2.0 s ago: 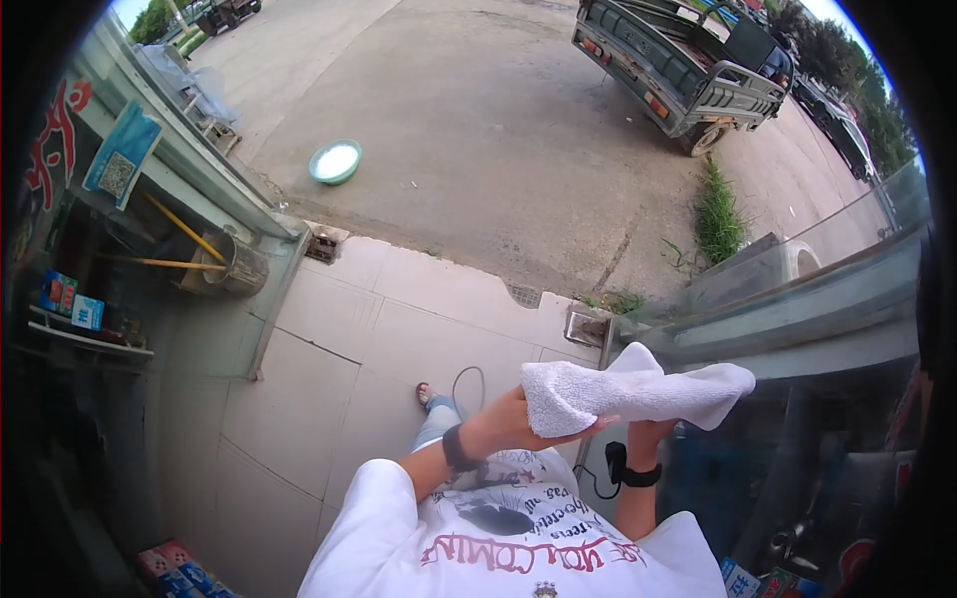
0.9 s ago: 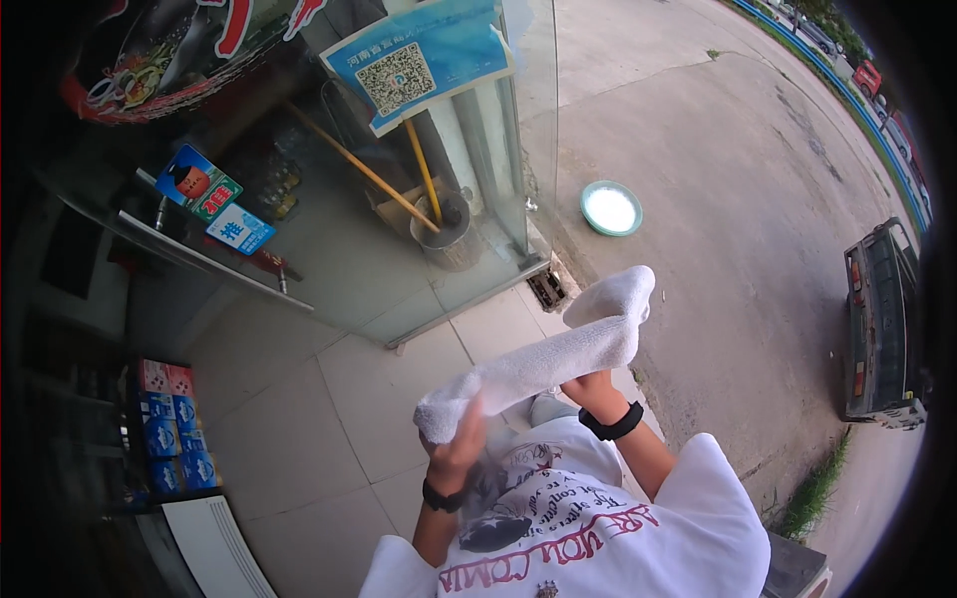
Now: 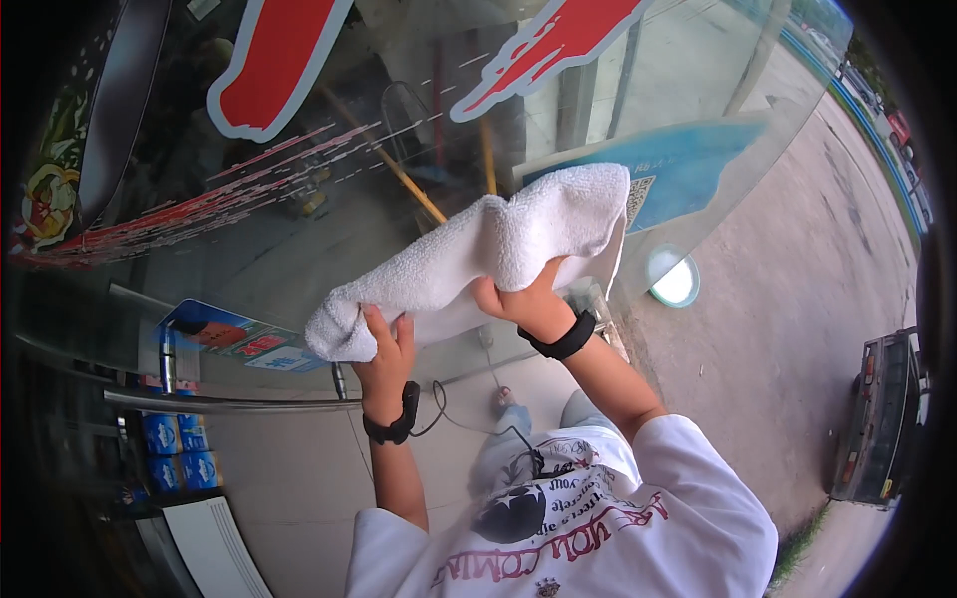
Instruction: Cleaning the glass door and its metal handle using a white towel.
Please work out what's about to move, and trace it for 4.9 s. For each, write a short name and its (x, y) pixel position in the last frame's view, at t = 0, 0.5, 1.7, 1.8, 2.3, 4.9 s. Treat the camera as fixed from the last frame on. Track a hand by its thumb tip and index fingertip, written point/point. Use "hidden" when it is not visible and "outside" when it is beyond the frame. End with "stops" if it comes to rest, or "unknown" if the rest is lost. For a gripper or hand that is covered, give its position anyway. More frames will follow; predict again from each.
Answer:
white towel: (478, 257) (589, 215) (430, 246) (409, 253) (336, 340) (439, 363)
left hand: (399, 317)/(362, 295) (490, 276)/(450, 261) (377, 305)/(323, 295) (353, 316)/(313, 302) (349, 355)/(327, 348) (484, 367)/(471, 352)
right hand: (478, 277)/(486, 218) (581, 245)/(598, 183) (449, 277)/(441, 223) (420, 291)/(407, 238) (335, 385)/(308, 366) unknown

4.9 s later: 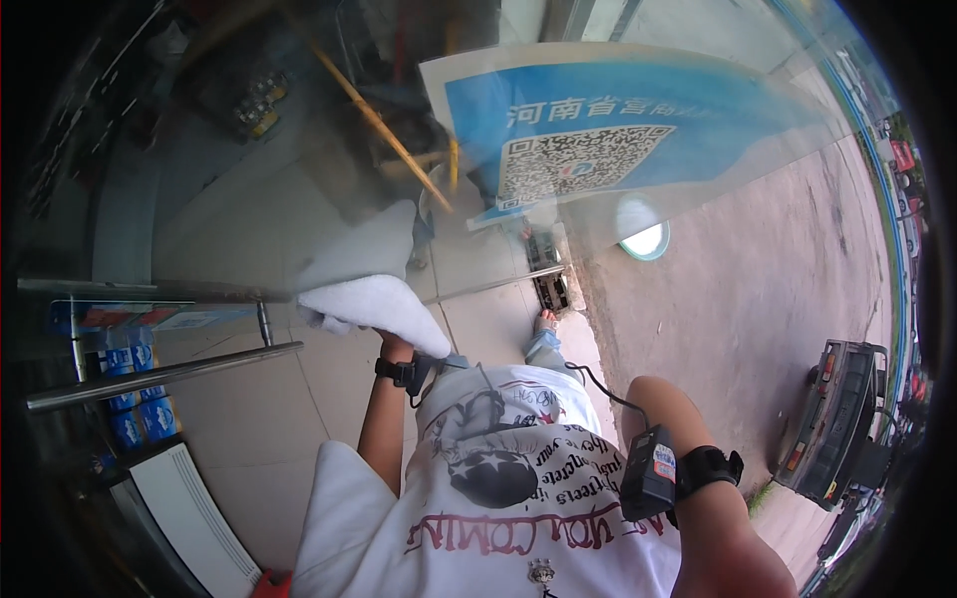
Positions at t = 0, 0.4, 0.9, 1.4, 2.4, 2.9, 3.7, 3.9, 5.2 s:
white towel: (377, 306) (607, 240) (552, 212) (292, 383) (433, 291) (530, 240) (261, 341) (278, 335) (226, 353)
left hand: (426, 311)/(413, 294) (594, 257)/(610, 241) (538, 234)/(533, 211) (225, 403)/(184, 437) (404, 325)/(362, 310) (500, 279)/(479, 248) (269, 371)/(241, 348) (299, 359)/(273, 334) (236, 384)/(202, 382)

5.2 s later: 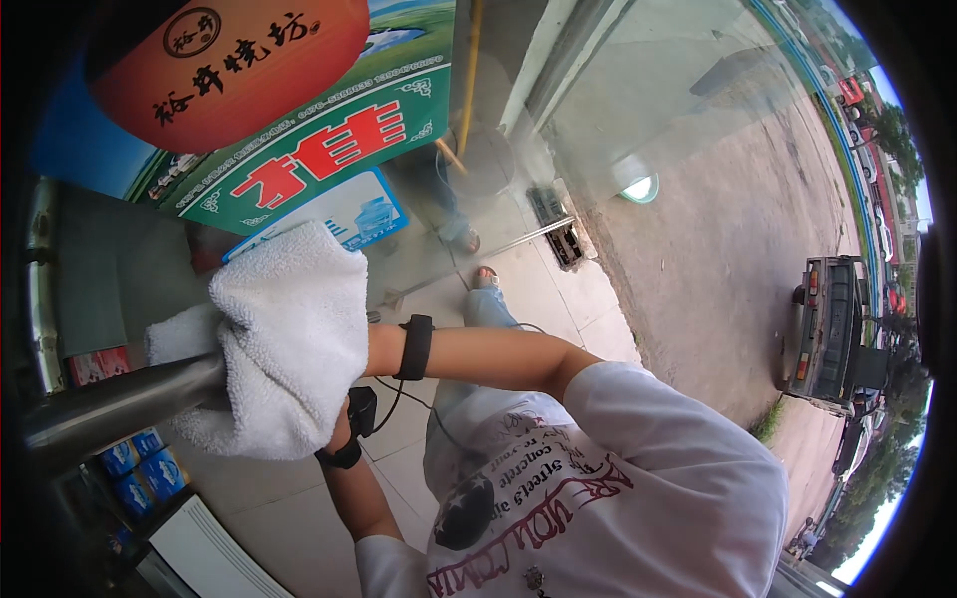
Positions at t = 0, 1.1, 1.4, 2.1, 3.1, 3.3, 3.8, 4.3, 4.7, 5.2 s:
white towel: (281, 341) (376, 340) (204, 337) (349, 315) (395, 309) (403, 311) (439, 380) (438, 387) (378, 311) (398, 315)
left hand: (309, 377)/(258, 386) (381, 384)/(325, 388) (235, 353)/(151, 385) (343, 324)/(313, 317) (387, 347)/(379, 339) (393, 356)/(390, 355) (416, 477)/(409, 473) (369, 452)/(345, 438) (356, 331)/(354, 328) (368, 330)/(365, 326)
right hand: (305, 378)/(279, 347) (360, 353)/(340, 313) (233, 382)/(162, 336) (330, 341)/(301, 320) (381, 340)/(358, 316) (398, 345)/(378, 325) (450, 387)/(425, 363) (445, 396)/(418, 366) (354, 336)/(341, 319) (377, 335)/(368, 328)

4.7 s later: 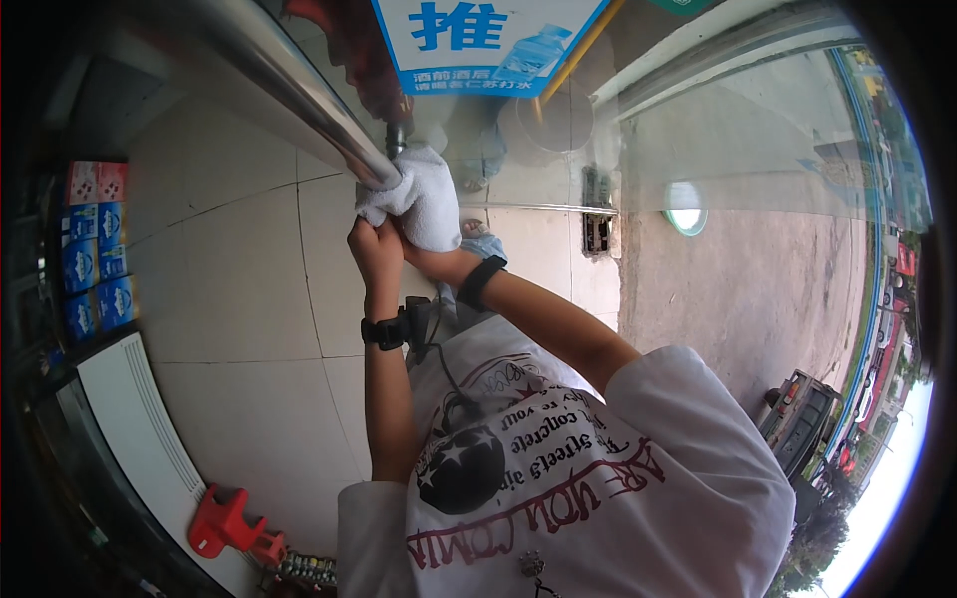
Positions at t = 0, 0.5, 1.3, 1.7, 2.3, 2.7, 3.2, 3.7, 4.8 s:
white towel: (419, 196) (435, 210) outside (330, 54) (394, 192) (426, 186) (471, 221) (450, 178) (424, 168)
left hand: (385, 208)/(382, 205) (394, 214)/(392, 209) (145, 88)/(114, 76) (214, 125)/(166, 119) (365, 203)/(341, 202) (383, 208)/(367, 202) (447, 234)/(440, 230) (409, 206)/(360, 197) (400, 186)/(359, 179)
right hand: (385, 208)/(381, 183) (409, 218)/(404, 206) (153, 136)/outside (193, 173)/(167, 71) (390, 215)/(368, 181) (419, 210)/(402, 197) (481, 247)/(467, 237) (455, 204)/(442, 183) (421, 207)/(414, 187)

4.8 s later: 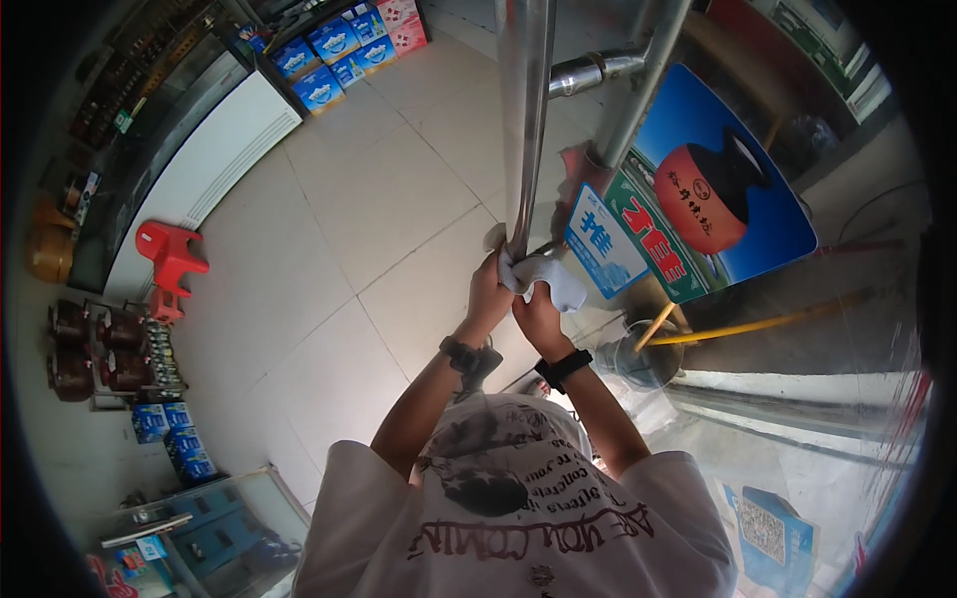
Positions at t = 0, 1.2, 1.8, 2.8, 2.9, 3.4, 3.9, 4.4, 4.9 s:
white towel: (541, 278) (523, 298) (521, 266) (509, 211) (499, 204) (513, 194) (515, 257) (514, 141) (651, 215)
left hand: (520, 270)/(510, 242) (503, 293)/(508, 284) (499, 259)/(513, 241) (459, 109)/(456, 85) (438, 46)/(433, 23) (486, 201)/(501, 196) (492, 250)/(504, 249) (493, 206)/(484, 99) (644, 327)/(699, 240)
right hand: (516, 293)/(525, 280) (529, 314)/(530, 307) (516, 282)/(532, 261) (532, 188)/(555, 189) (535, 154)/(560, 151) (491, 230)/(511, 201) (498, 305)/(507, 275) (469, 217)/(511, 175) (622, 297)/(657, 282)

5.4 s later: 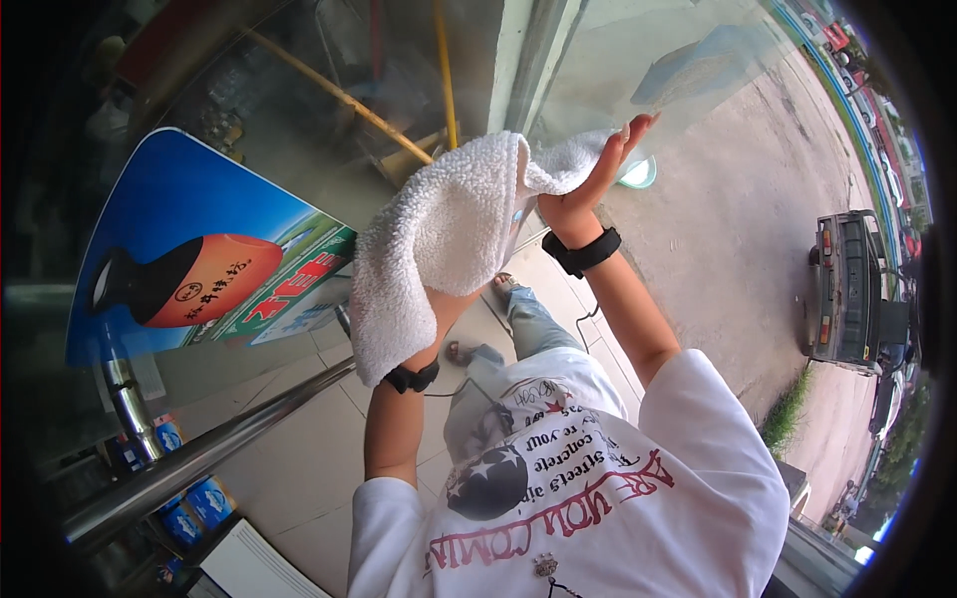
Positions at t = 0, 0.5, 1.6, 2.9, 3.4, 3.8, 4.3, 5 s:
white towel: (449, 224) (442, 240) (418, 306) (400, 307) (402, 309) (450, 275) (482, 258) (420, 291)
left hand: (489, 231)/(487, 177) (455, 243)/(437, 232) (426, 299)/(419, 290) (396, 306)/(386, 318) (400, 313)/(384, 314) (464, 271)/(456, 266) (488, 268)/(484, 254) (412, 309)/(405, 303)
right hand: (575, 150)/(616, 132) (495, 204)/(534, 202) (446, 320)/(434, 302) (406, 309)/(398, 307) (425, 307)/(411, 313) (468, 263)/(469, 252) (497, 249)/(497, 240) (435, 297)/(422, 300)

